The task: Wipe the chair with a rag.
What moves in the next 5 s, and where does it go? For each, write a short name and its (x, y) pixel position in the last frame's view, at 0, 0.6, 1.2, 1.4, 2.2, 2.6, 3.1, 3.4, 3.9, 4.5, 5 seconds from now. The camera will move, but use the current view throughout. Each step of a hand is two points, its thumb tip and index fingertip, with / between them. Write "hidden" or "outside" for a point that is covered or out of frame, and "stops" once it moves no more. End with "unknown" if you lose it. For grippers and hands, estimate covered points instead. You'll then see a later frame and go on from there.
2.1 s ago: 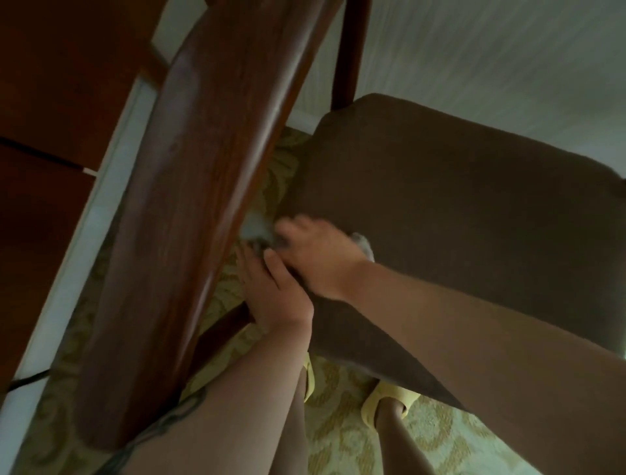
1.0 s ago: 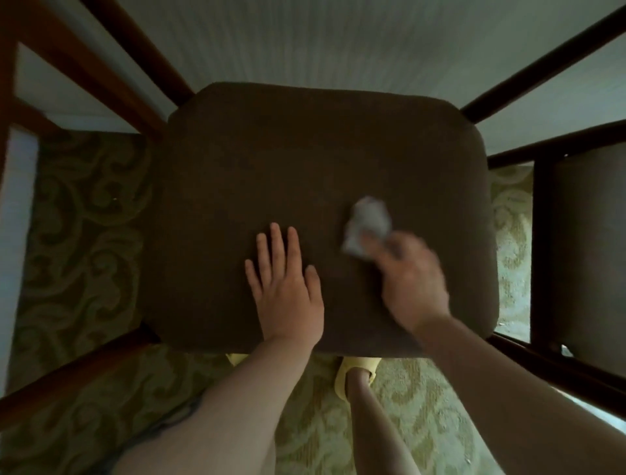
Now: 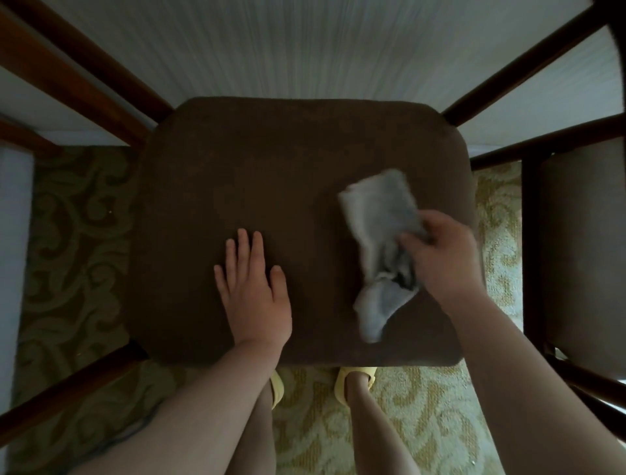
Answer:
gray cleaning rag: (383, 245) (322, 232) (287, 169) (171, 164) (483, 251) (425, 231) hidden outside outside outside outside
left hand: (270, 263)/(253, 229) (260, 264)/(243, 226) (177, 271)/(136, 251) (178, 242)/(139, 216) (313, 268)/(293, 229) (268, 246)/(231, 181) outside outside outside outside outside
right hand: (402, 238)/(403, 219) (323, 277)/(301, 238) (248, 207)/(251, 170) (188, 191)/(170, 163) (437, 277)/(455, 258) (404, 279)/(410, 232) unknown

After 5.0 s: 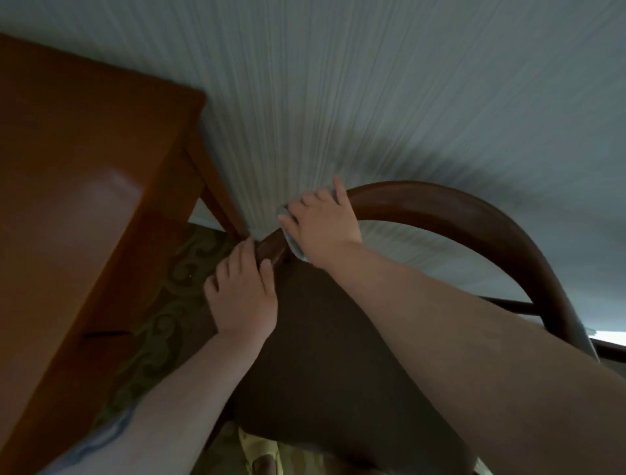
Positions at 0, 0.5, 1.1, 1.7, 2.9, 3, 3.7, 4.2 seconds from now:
gray cleaning rag: (293, 240) (350, 203) (450, 204) (453, 192) (370, 202) (378, 197) (449, 214) (426, 212)
left hand: (265, 258)/(249, 239) (283, 216)/(280, 233) (283, 210)/(281, 232) (282, 209)/(279, 232) (279, 214)/(277, 234) (280, 211)/(278, 233) (279, 210)/(279, 233) (284, 207)/(281, 233)
right hand: (286, 217)/(289, 204) (358, 178)/(360, 183) (394, 169)/(393, 181) (394, 171)/(388, 182) (302, 201)/(306, 205) (323, 210)/(311, 197) (435, 189)/(452, 201) (438, 177)/(435, 183)

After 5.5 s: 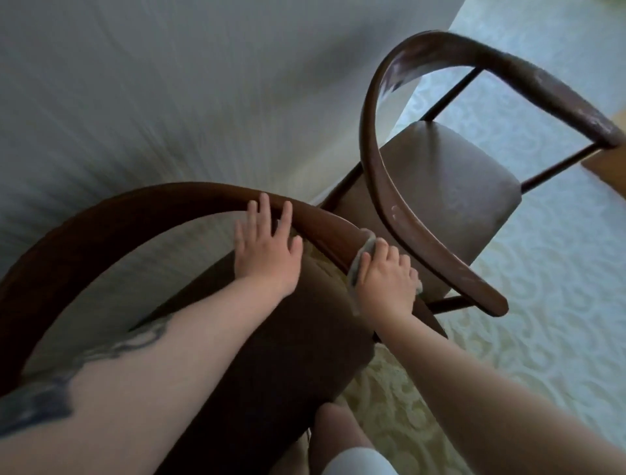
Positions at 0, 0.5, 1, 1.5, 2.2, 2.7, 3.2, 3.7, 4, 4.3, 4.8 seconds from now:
gray cleaning rag: (360, 260) (410, 279) (471, 361) (581, 350) (596, 312) (502, 306) (459, 282) (453, 267) (456, 273) (453, 278) (422, 254)
left hand: (297, 230)/(281, 192) (398, 252)/(360, 225) (392, 253)/(354, 226) (424, 302)/(380, 282) (419, 307)/(379, 280) (469, 324)/(436, 317) (465, 316)/(441, 315) (452, 317)/(449, 313) (450, 315)/(448, 311) (445, 303)/(447, 306) (450, 310)/(454, 308)
right hand: (365, 252)/(378, 238) (391, 317)/(413, 281) (455, 333)/(464, 338) (576, 309)/(572, 322) (599, 300)/(587, 308) (508, 306)/(505, 307) (478, 280)/(473, 282) (459, 261)/(449, 269) (455, 262)/(444, 271) (463, 269)/(458, 276) (439, 253)/(428, 254)

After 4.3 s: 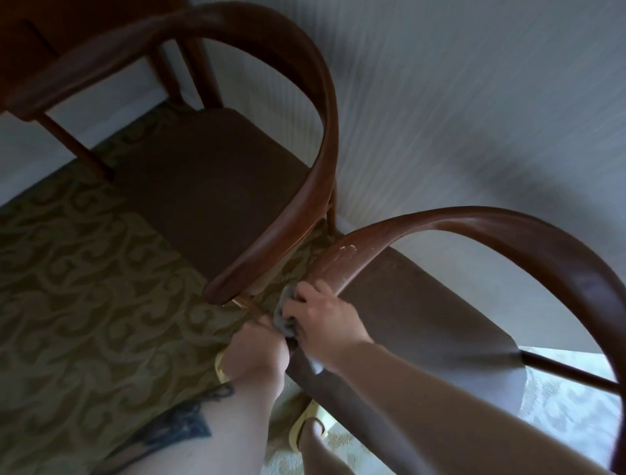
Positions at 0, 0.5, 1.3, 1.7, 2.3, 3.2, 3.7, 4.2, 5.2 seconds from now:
gray cleaning rag: (286, 313) (308, 279) (343, 247) (367, 210) (300, 274) (284, 283) (291, 290) (308, 291) (488, 208)
left hand: (264, 318)/(264, 332) (255, 317)/(261, 336) (260, 316)/(264, 336) (260, 318)/(265, 339) (262, 317)/(263, 337) (259, 312)/(261, 332) (266, 326)/(271, 345) (266, 311)/(262, 323) (424, 205)/(402, 217)
right hand: (298, 330)/(288, 316) (313, 300)/(309, 286) (347, 269)/(324, 243) (382, 231)/(355, 211) (293, 301)/(283, 283) (285, 313)/(276, 301) (298, 323)/(281, 309) (323, 322)/(300, 299) (493, 196)/(493, 201)

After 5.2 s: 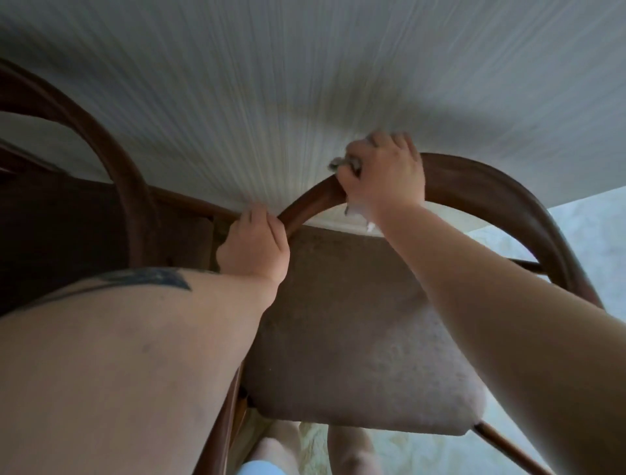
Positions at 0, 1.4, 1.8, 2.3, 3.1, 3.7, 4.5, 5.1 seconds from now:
gray cleaning rag: (347, 168) (333, 215) (322, 178) (283, 194) (291, 199) (311, 178) (292, 197) (312, 184)
right hand: (342, 156)/(350, 154) (267, 189)/(277, 201) (326, 162)/(330, 168) (279, 195)/(286, 202) (287, 194)/(289, 193) (310, 177)/(312, 177) (285, 189)/(291, 191) (305, 184)/(312, 176)

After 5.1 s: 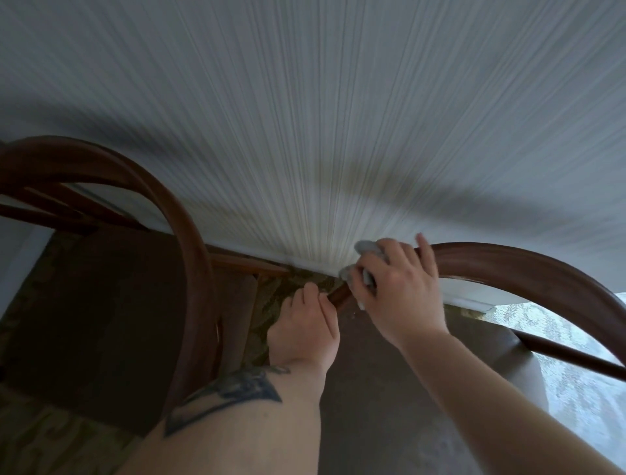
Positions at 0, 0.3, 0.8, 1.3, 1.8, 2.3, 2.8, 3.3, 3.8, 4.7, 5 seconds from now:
gray cleaning rag: (364, 266) (356, 269) (428, 251) (397, 258) (434, 249) (301, 317) (338, 287) (333, 278) (495, 261) (555, 287) outside
left hand: (318, 293)/(316, 304) (317, 293)/(317, 307) (316, 293)/(316, 305) (316, 294)/(316, 306) (320, 292)/(317, 304) (291, 350)/(288, 333) (273, 392)/(258, 357) (273, 392)/(258, 356) (327, 334)/(321, 304) (550, 275)/(557, 247) outside
right hand: (358, 267)/(364, 258) (353, 270)/(354, 265) (435, 231)/(439, 228) (395, 242)/(396, 234) (446, 221)/(447, 218) (297, 333)/(296, 320) (330, 294)/(332, 285) (322, 298)/(325, 288) (511, 242)/(519, 226) (594, 273)/(589, 268) outside

